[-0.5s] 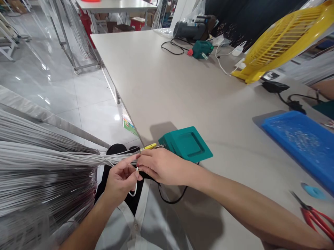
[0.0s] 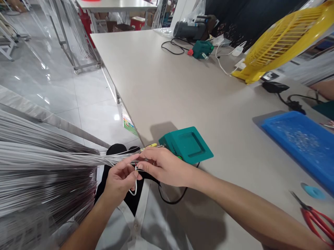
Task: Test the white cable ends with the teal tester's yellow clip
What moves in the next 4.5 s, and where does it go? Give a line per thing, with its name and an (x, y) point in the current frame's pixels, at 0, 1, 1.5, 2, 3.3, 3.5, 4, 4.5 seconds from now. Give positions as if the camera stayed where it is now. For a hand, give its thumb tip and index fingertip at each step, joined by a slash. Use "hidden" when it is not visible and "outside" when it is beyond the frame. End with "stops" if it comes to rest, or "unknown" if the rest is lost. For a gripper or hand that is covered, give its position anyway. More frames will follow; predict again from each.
white cable with looped end: (136, 181) (138, 166) (139, 161) (139, 166) (139, 164) (137, 165) (137, 165) (140, 165)
left hand: (138, 170)/(138, 155) (139, 157)/(139, 146) (142, 162)/(142, 151) (139, 158)/(138, 148) (140, 158)/(137, 147) (139, 158)/(135, 148) (137, 158)/(133, 147) (141, 157)/(137, 146)
right hand: (141, 162)/(144, 169) (157, 154)/(155, 145) (142, 157)/(145, 160) (153, 154)/(152, 145) (154, 156)/(148, 136) (154, 156)/(149, 138) (156, 155)/(154, 146) (156, 147)/(159, 150)

